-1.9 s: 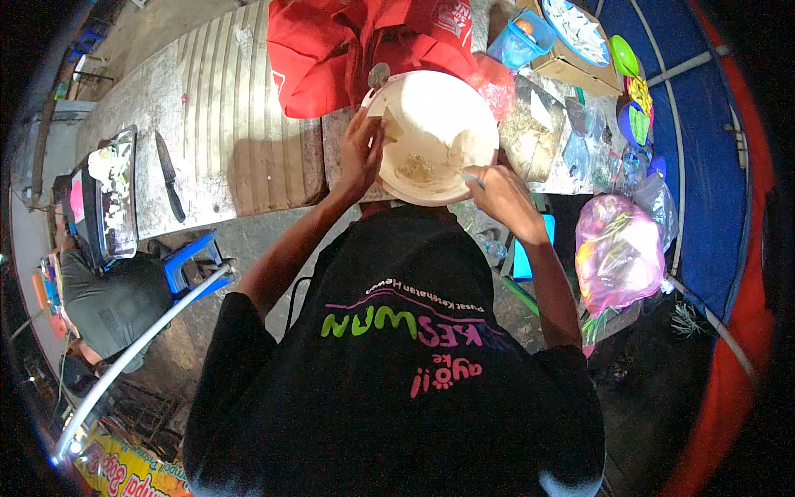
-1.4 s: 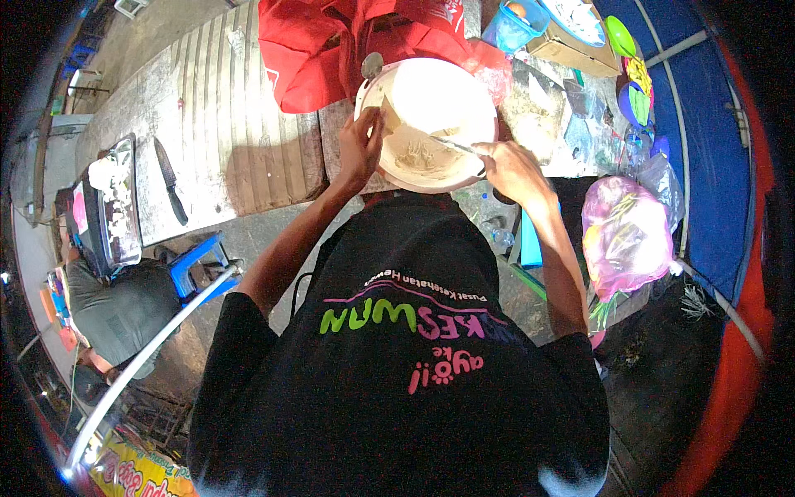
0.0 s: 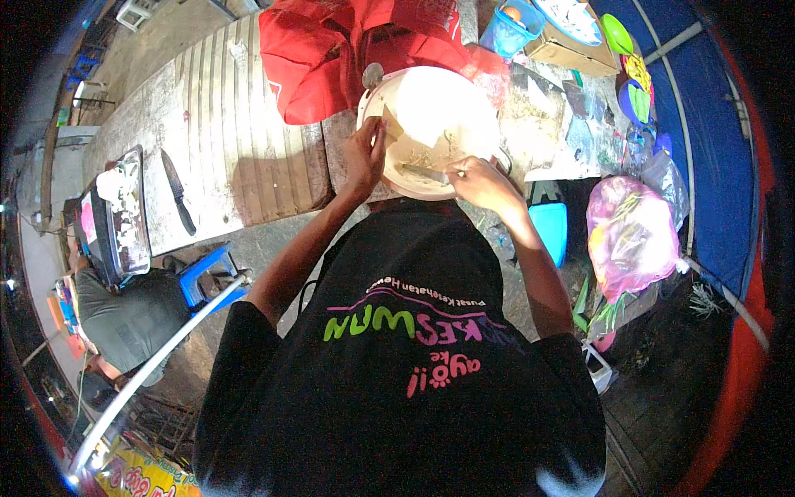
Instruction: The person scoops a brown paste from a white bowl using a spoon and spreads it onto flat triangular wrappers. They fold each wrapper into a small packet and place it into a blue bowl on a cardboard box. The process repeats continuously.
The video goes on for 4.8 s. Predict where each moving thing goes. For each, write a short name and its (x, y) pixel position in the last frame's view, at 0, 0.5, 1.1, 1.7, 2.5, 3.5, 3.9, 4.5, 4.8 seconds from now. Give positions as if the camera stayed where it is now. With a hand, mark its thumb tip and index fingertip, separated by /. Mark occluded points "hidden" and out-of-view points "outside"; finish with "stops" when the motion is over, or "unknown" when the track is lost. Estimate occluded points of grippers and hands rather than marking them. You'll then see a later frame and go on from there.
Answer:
table knife with pale blue handle: (437, 175) (469, 168) (469, 161) (481, 161) (473, 162) (498, 165) (496, 164) (506, 163) (502, 155)
triangular pastry wrapper: (391, 127) (376, 112) (417, 139) (415, 125) (416, 117) (440, 124) (442, 142) (447, 154) (444, 156)
left hand: (383, 124)/(382, 123) (364, 107)/(371, 107) (401, 119)/(413, 125) (394, 111)/(407, 114) (406, 106)/(406, 117) (421, 106)/(432, 112) (432, 122)/(442, 126) (434, 130)/(443, 134) (437, 133)/(445, 135)
right hand: (453, 174)/(443, 170) (501, 184)/(487, 173) (506, 179)/(490, 167) (511, 196)/(506, 176) (495, 194)/(493, 179) (532, 200)/(535, 179) (535, 189)/(533, 169) (534, 192)/(535, 171) (527, 187)/(529, 165)

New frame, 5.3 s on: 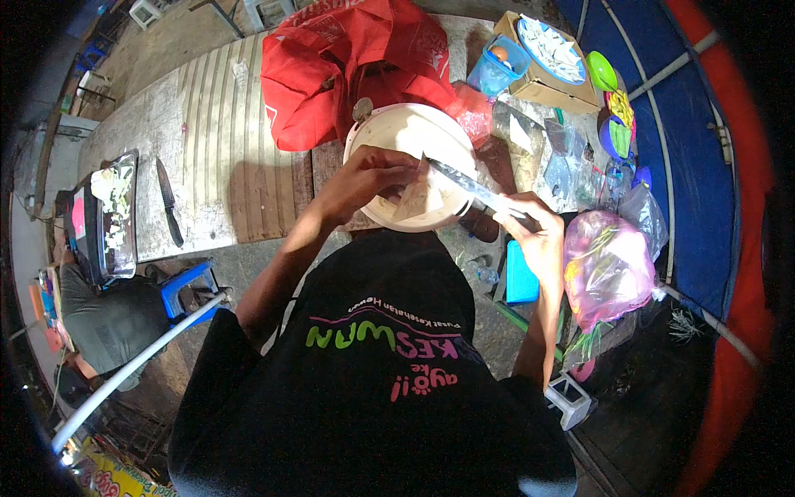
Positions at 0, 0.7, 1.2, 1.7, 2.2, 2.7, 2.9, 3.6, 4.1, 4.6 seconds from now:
table knife with pale blue handle: (478, 191) (477, 190) (438, 205) (436, 215) (450, 195) (443, 184) (444, 182) (426, 197) (442, 196) (442, 196)
triangular pastry wrapper: (419, 191) (381, 172) (373, 186) (370, 183) (372, 186) (379, 195) (378, 190) (393, 160) (408, 169) (418, 169)
left hand: (414, 172)/(426, 172) (376, 155)/(387, 160) (362, 167)/(372, 172) (361, 166)/(370, 168) (361, 169)/(371, 172) (378, 175)/(388, 176) (377, 170)/(388, 170) (381, 154)/(393, 152) (401, 155)/(412, 154) (403, 166)/(411, 163)
right hand: (501, 219)/(502, 201) (496, 206)/(492, 192) (455, 200)/(453, 197) (459, 207)/(450, 206) (482, 204)/(471, 201) (472, 202)/(464, 190) (472, 204)/(466, 189) (432, 204)/(432, 181) (407, 199)/(421, 147) (416, 189)/(434, 164)

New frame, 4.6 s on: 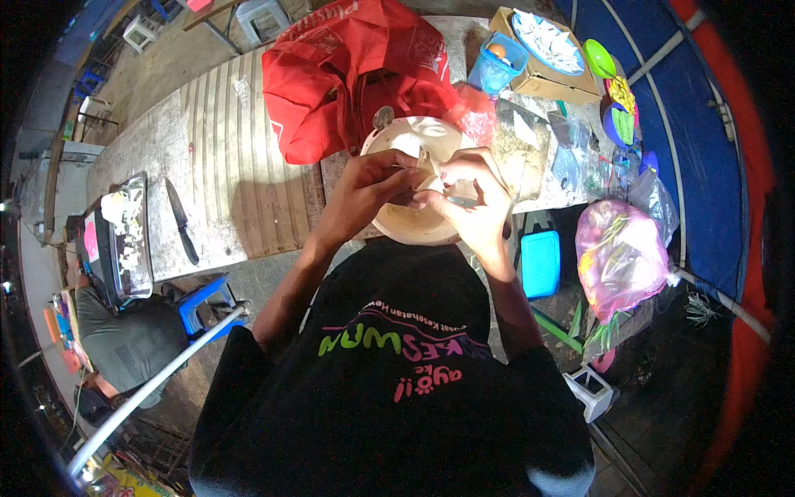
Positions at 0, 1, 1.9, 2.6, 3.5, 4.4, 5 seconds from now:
table knife with pale blue handle: (460, 201) hidden hidden (453, 198) (436, 200) (437, 204) (442, 201)
triangular pastry wrapper: (427, 175) (443, 199) (502, 190) (568, 65) (515, 37) hidden hidden
left hand: (412, 173)/(420, 170) (439, 216)/(445, 201) (477, 196)/(481, 180) (414, 179)/(410, 173) (405, 194)/(401, 189) (397, 186)/(392, 184) (394, 182)/(393, 178)
right hand: (427, 195)/(442, 169) (446, 202)/(461, 177) (519, 200)/(523, 191) (571, 69)/(572, 70) (511, 36)/(518, 40) (512, 135)/(524, 138) (531, 137)/(533, 135)

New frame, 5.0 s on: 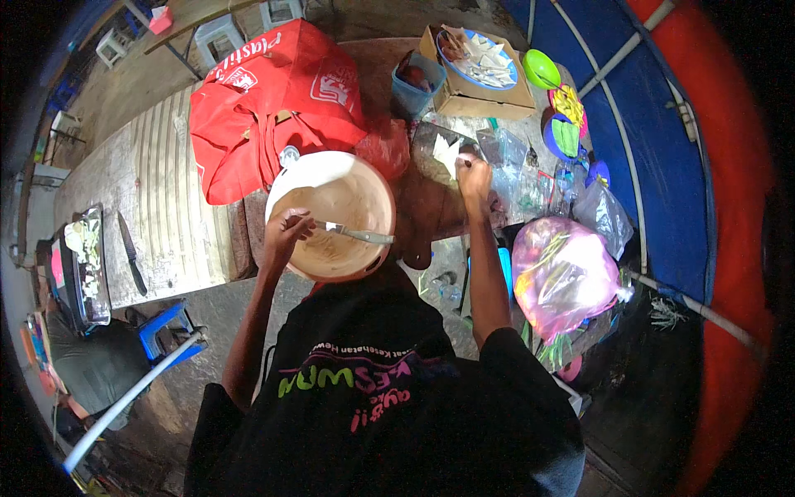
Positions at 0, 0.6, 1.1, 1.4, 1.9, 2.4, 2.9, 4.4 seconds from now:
table knife with pale blue handle: (356, 234) (356, 230) (360, 235) (360, 235) (360, 235) (360, 235) (344, 221) (340, 259)
triangular pastry wrapper: (447, 153) (460, 165) (466, 174) (466, 189) (472, 184) (362, 211) (280, 213) (305, 214)
left hand: (308, 217)/(309, 213) (306, 216)/(309, 212) (399, 181)/(401, 164) (439, 182)/(444, 170) (435, 155)/(433, 144) (348, 213)/(350, 209) (267, 224)/(269, 217) (299, 212)/(299, 211)
right hand: (459, 159)/(463, 156) (466, 164)/(463, 161) (473, 167)/(465, 165) (473, 179)/(464, 174) (480, 182)/(472, 177) (385, 207)/(380, 200) (371, 228)/(365, 220) (356, 261)/(354, 256)

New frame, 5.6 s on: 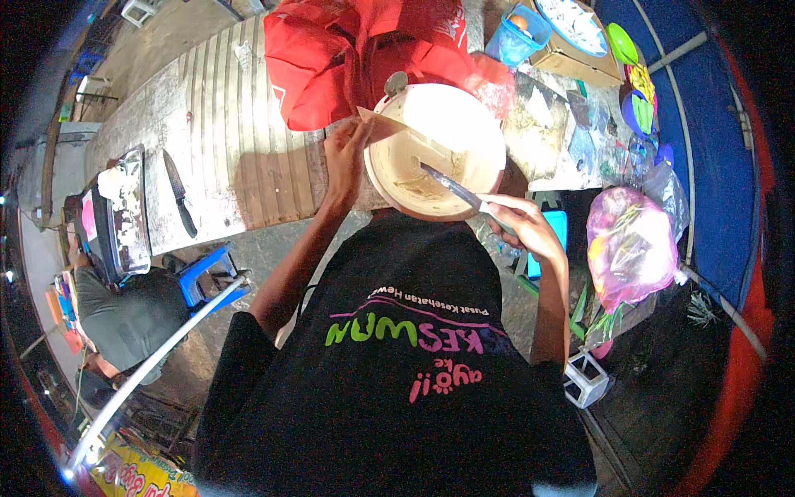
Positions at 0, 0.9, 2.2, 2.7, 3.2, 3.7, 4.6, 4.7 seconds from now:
table knife with pale blue handle: (467, 195) (486, 183) (477, 190) (478, 184) (472, 185) (480, 174) (473, 172) (473, 173)
triangular pastry wrapper: (380, 125) (409, 140) (387, 135) (426, 165) (426, 163) (431, 177) (411, 133) (410, 134)
left hand: (368, 119)/(377, 122) (384, 131)/(398, 134) (369, 132)/(377, 129) (405, 151)/(416, 152) (406, 156)/(416, 156) (412, 165)/(424, 161) (395, 133)/(409, 137) (395, 132)/(408, 133)
right hand: (494, 209)/(480, 201) (518, 212)/(512, 193) (504, 202)/(493, 194) (514, 194)/(498, 192) (516, 200)/(505, 188) (518, 190)/(507, 175) (507, 195)/(493, 179) (507, 197)/(496, 180)

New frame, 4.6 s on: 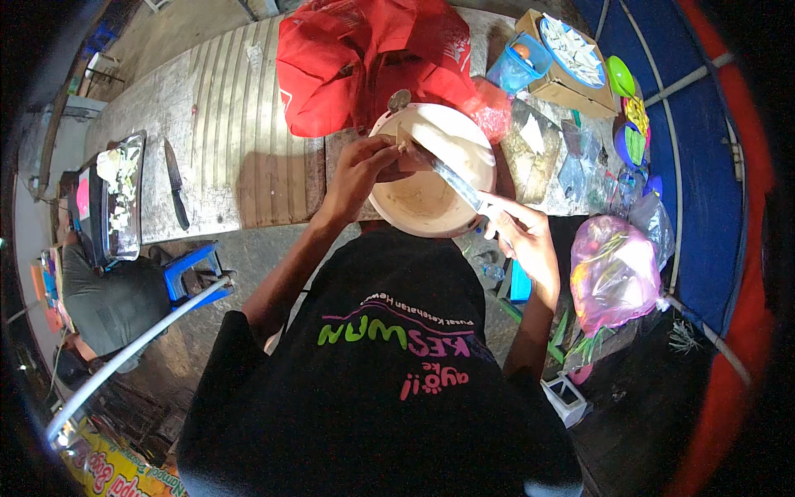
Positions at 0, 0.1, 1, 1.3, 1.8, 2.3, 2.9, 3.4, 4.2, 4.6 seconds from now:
table knife with pale blue handle: (463, 190) (464, 191) (473, 191) (473, 194) (468, 198) (471, 211) (444, 195) (456, 186) hidden hidden
triangular pastry wrapper: (409, 149) (408, 149) (400, 133) (404, 138) (409, 147) (414, 147) (416, 171) (422, 155) (444, 181) (444, 180)
left hand: (394, 147)/(406, 152) (393, 146)/(406, 149) (376, 132)/(389, 128) (382, 134)/(396, 131) (385, 142)/(401, 139) (391, 142)/(407, 137) (397, 151)/(404, 135) (412, 154)/(424, 118) (433, 181)/(440, 118) (426, 187)/(440, 131)
right hand: (494, 214)/(483, 198) (494, 217)/(485, 200) (496, 225)/(498, 203) (499, 226)/(489, 212) (492, 224)/(476, 222) (495, 237)/(481, 235) (454, 203)/(459, 192) (449, 199)/(446, 159) (438, 197)/(442, 179) (442, 189)/(444, 181)

